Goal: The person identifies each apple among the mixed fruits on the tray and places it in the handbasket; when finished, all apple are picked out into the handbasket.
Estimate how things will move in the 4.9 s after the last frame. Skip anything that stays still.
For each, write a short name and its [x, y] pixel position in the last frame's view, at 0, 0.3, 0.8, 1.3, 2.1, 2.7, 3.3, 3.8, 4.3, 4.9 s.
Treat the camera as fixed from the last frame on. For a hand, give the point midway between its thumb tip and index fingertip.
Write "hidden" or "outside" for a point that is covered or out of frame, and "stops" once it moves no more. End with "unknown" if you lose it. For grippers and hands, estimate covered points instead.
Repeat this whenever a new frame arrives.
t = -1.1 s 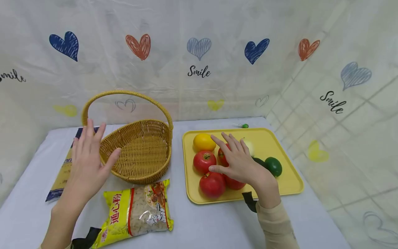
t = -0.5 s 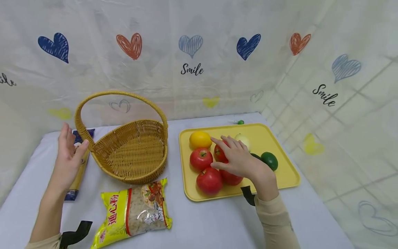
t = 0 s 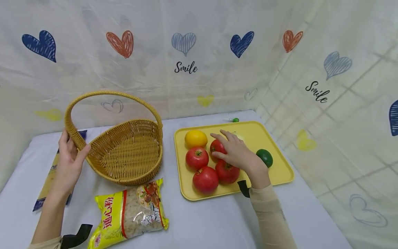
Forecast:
red apple: [218, 149] [218, 149] [217, 150] [218, 147] [216, 143] [190, 149] [145, 156] [116, 156] [115, 153] [117, 158]
right hand: [217, 145] [218, 146] [216, 150] [217, 153] [214, 148] [188, 153] [140, 161] [112, 161] [112, 156] [113, 161]

